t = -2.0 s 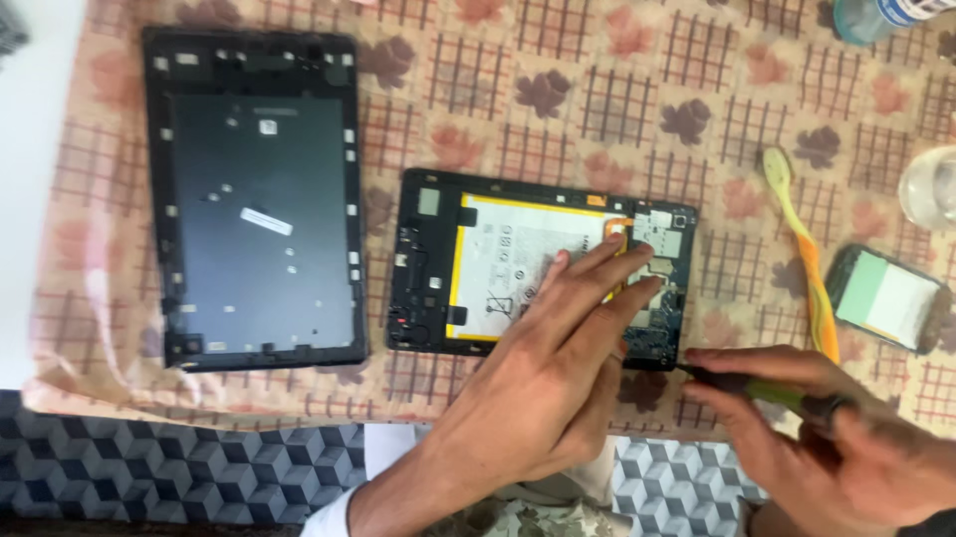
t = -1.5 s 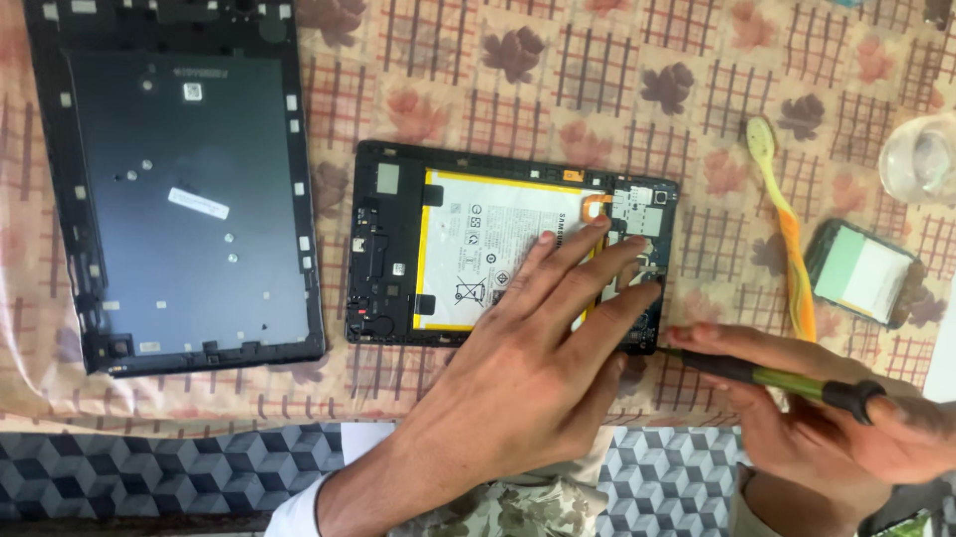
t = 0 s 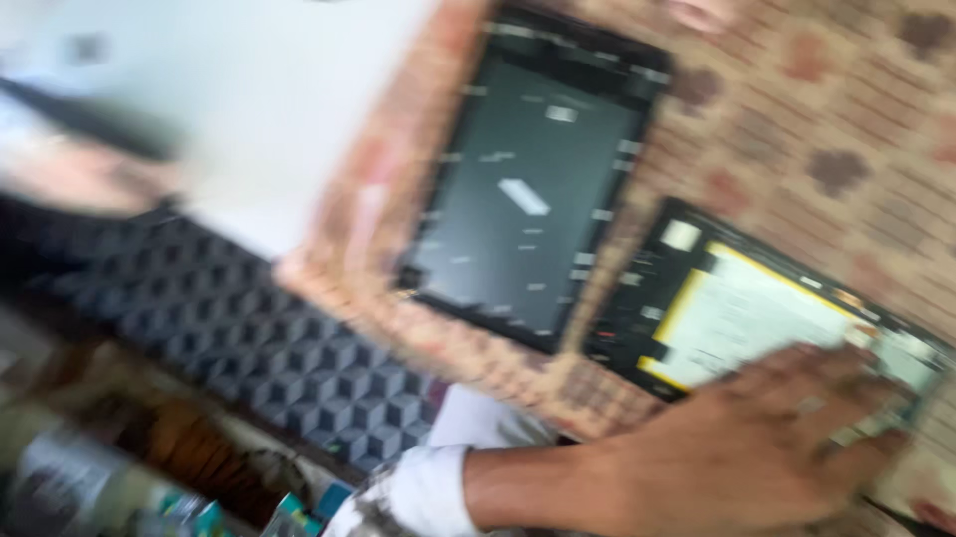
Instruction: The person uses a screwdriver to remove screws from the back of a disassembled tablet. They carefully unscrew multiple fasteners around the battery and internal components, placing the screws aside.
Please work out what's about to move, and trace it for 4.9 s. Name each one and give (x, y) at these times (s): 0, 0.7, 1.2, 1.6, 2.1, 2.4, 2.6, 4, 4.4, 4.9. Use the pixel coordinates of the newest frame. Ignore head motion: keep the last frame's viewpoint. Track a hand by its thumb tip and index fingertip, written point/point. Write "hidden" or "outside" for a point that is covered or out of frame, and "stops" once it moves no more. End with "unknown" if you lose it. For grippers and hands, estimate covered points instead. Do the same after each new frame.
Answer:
green and black screwdriver: outside (900, 525) outside outside outside outside outside outside outside outside
left hand: (816, 499)/(876, 431) (755, 459)/(842, 377) (747, 466)/(836, 343) (753, 459)/(841, 351) (762, 446)/(852, 351) (783, 469)/(836, 418) (792, 478)/(806, 451) (766, 470)/(779, 450) (770, 468)/(783, 447) (764, 464)/(764, 443)
right hand: (806, 427)/(835, 402) (955, 526)/(829, 498) outside/(854, 523) outside/(884, 518) (857, 532)/(893, 510) (904, 508)/outside (918, 504)/outside outside/(862, 518) outside/(885, 510) outside/(881, 522)

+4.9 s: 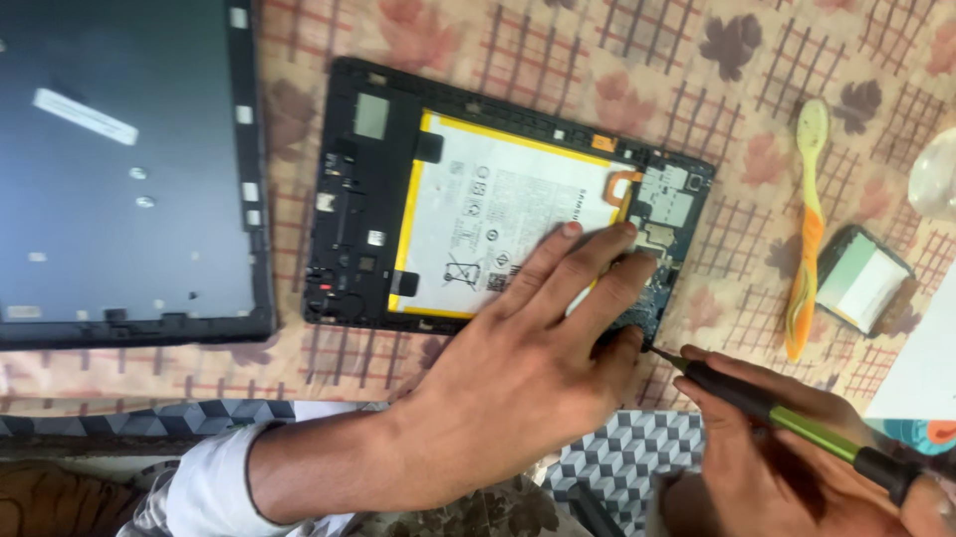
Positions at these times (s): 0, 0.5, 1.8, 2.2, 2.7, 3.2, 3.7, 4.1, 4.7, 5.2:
green and black screwdriver: (781, 415) (779, 385) (810, 414) (775, 456) (814, 370) (846, 431) (789, 392) (760, 351) (784, 352) (783, 369)
left hand: (596, 370)/(593, 347) (588, 370)/(595, 343) (599, 384)/(608, 341) (606, 377)/(605, 341) (591, 391)/(616, 331) (636, 426)/(692, 364) (647, 396)/(662, 359) (649, 395)/(667, 360) (644, 384)/(672, 357) (637, 375)/(654, 350)
right hand: (782, 373)/(707, 357) (875, 431)/(738, 371) (751, 374)/(725, 354) (759, 438)/(722, 399) (750, 381)/(927, 416) (825, 437)/outside (741, 372)/(897, 406) (741, 344)/(875, 311) (744, 352)/(873, 323) (733, 357)/(890, 371)

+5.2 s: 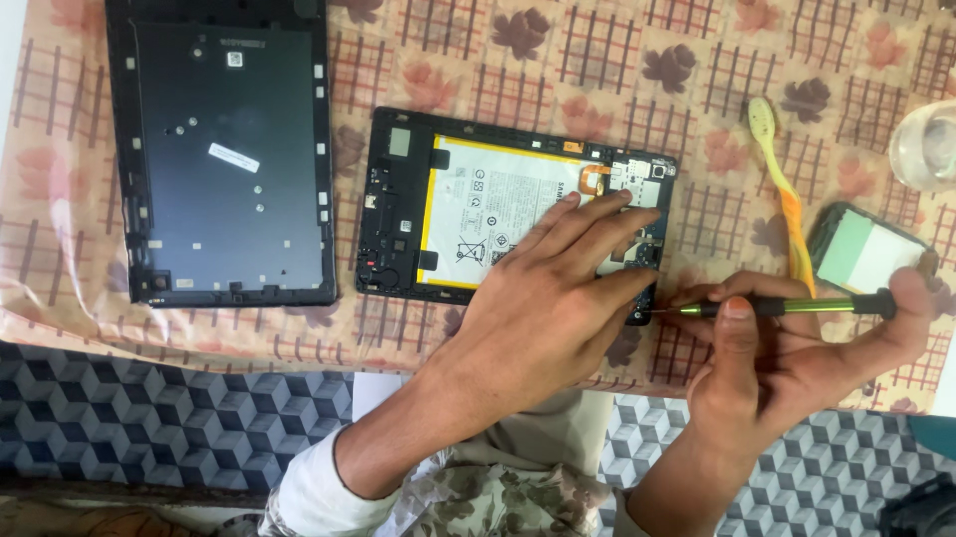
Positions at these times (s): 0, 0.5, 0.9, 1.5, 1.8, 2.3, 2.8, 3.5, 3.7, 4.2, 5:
green and black screwdriver: (777, 306) (779, 311) (721, 321) (751, 320) (740, 348) (803, 388) (813, 398) (757, 402) (765, 402) (851, 380) (828, 370)
left hand: (625, 304)/(638, 285) (619, 307)/(632, 287) (614, 320)/(633, 283) (609, 305)/(619, 277) (613, 300)/(622, 260) (613, 292)/(616, 260) (608, 303)/(616, 277) (609, 316)/(615, 281) (609, 314)/(615, 271) (604, 303)/(620, 254) (602, 310)/(619, 263)
right hand: (731, 303)/(874, 291) (733, 303)/(895, 307) (691, 333)/(781, 307) (789, 331)/(694, 313) (776, 335)/(678, 317) (839, 390)/(736, 369) (750, 402)/(765, 383) (770, 418)/(711, 361) (824, 414)/(748, 373) (810, 393)/(836, 339) (748, 376)/(781, 324)

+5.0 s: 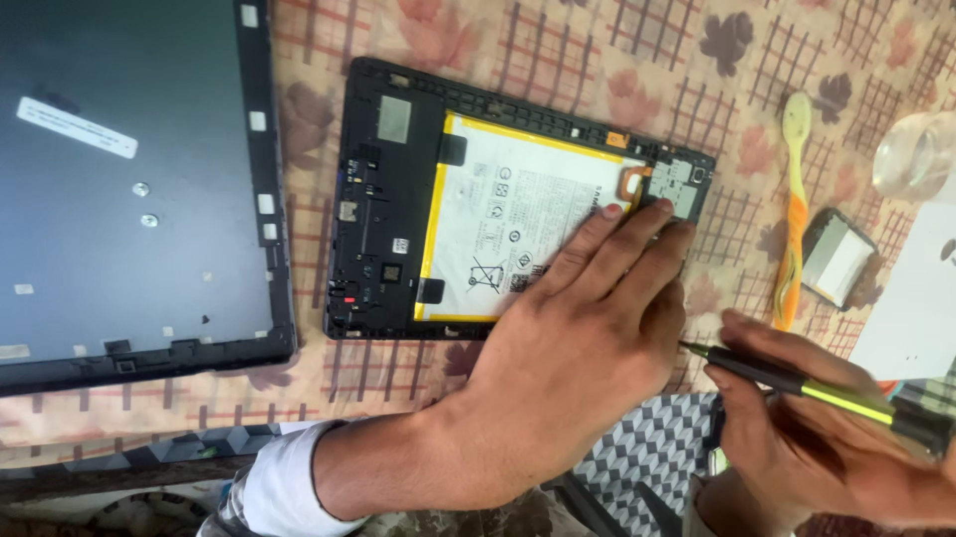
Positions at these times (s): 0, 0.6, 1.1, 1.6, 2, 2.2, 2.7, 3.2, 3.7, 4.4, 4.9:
green and black screwdriver: (807, 386) (800, 427) (795, 462) (782, 313) (753, 300) (748, 303) (763, 305) (716, 252) (764, 266) (797, 386) (770, 408)
left hand: (625, 336)/(650, 283) (608, 284)/(630, 258) (637, 331)/(675, 256) (628, 318)/(685, 242) (613, 314)/(695, 228) (605, 313)/(695, 222) (611, 312)/(711, 228) outside (231, 260)/(235, 255) (721, 322)/(724, 313) (735, 328)/(741, 320)
right hand: (729, 384)/(762, 334) (772, 452)/(796, 428) (767, 421)/(802, 402) (790, 303)/(797, 298) (740, 285)/(754, 295) (747, 285)/(756, 300) (800, 293)/(781, 296) (703, 250)/(729, 229) (747, 266)/(774, 259) (764, 358)/(860, 412) (741, 362)/(835, 459)

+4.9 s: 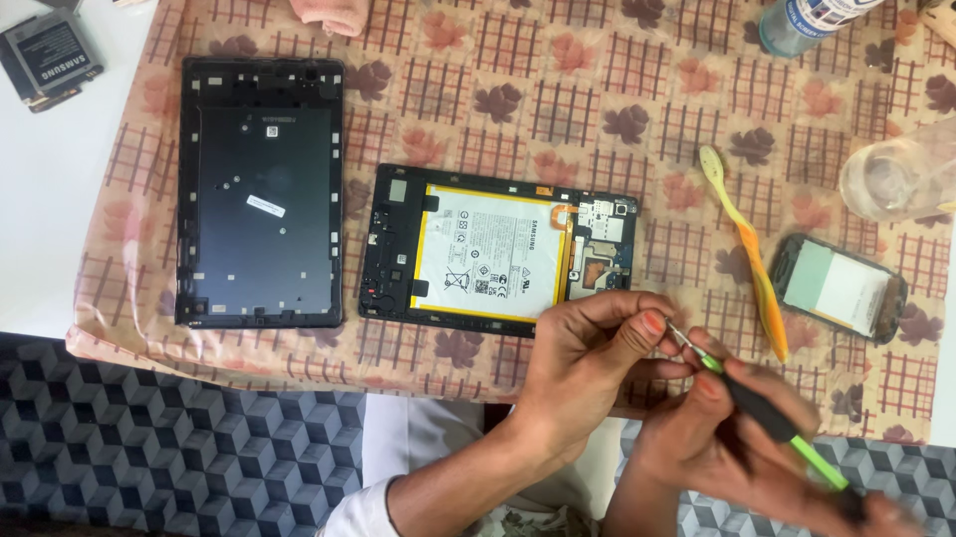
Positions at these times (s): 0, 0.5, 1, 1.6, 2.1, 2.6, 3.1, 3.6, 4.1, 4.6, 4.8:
green and black screwdriver: (769, 419) (783, 395) (787, 388) (707, 320) (700, 316) (697, 323) (691, 325) (684, 328) (717, 341) (728, 346) (729, 342)
left hand: (656, 316)/(678, 316) (648, 320)/(666, 306) (654, 332)/(672, 307) (552, 323)/(589, 295) (540, 342)/(570, 305) (587, 387)/(573, 303) (534, 308)/(536, 283) (540, 297)/(540, 281) (544, 320)/(541, 312) (556, 316)/(554, 305) (563, 316)/(567, 295)
right hand: (726, 372)/(868, 480) (733, 353)/(891, 433) (732, 349)/(872, 405) (658, 302)/(760, 314) (650, 305)/(752, 309) (635, 312)/(751, 311) (646, 319)/(748, 315) (633, 320)/(744, 318) (661, 334)/(832, 358) (674, 324)/(812, 349) (679, 325)/(823, 342)

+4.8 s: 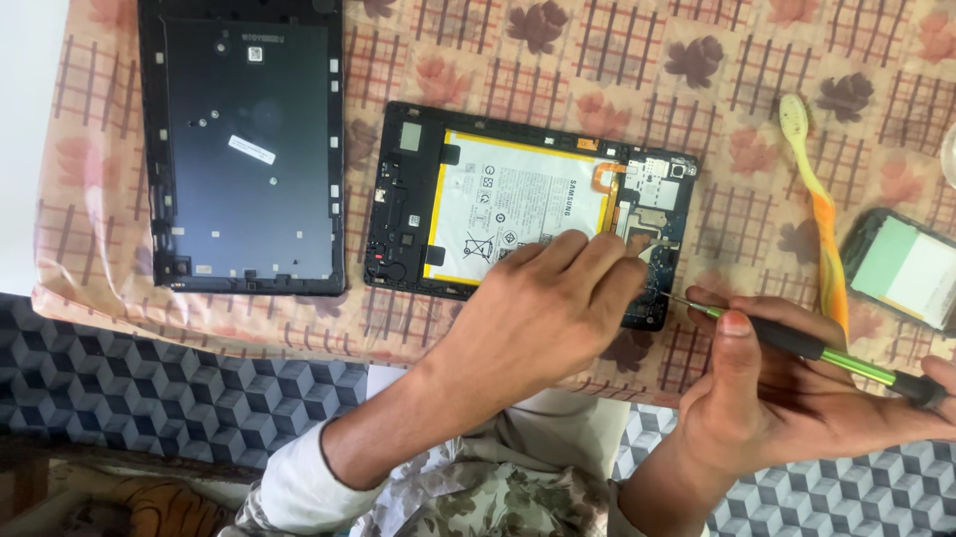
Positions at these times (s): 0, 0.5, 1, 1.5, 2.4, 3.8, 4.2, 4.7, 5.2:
green and black screwdriver: (804, 346) (798, 340) (803, 345) (740, 345) (699, 345) (736, 369) (721, 345) (724, 328) (760, 374)
left hand: (607, 303)/(615, 281) (625, 285)/(608, 250) (601, 281)/(597, 261) (581, 278)/(591, 264) (567, 285)/(578, 276) (396, 419)/(401, 429) (454, 377)/(465, 363) (534, 353)/(542, 319) (520, 373)/(526, 352)
right hand: (743, 320)/(929, 360) (741, 321)/(940, 364) (741, 317)/(933, 353) (662, 307)/(798, 350) (648, 316)/(782, 362) (717, 350)/(717, 342) (732, 352)/(719, 339) (725, 339)/(717, 321) (722, 349)/(723, 339)

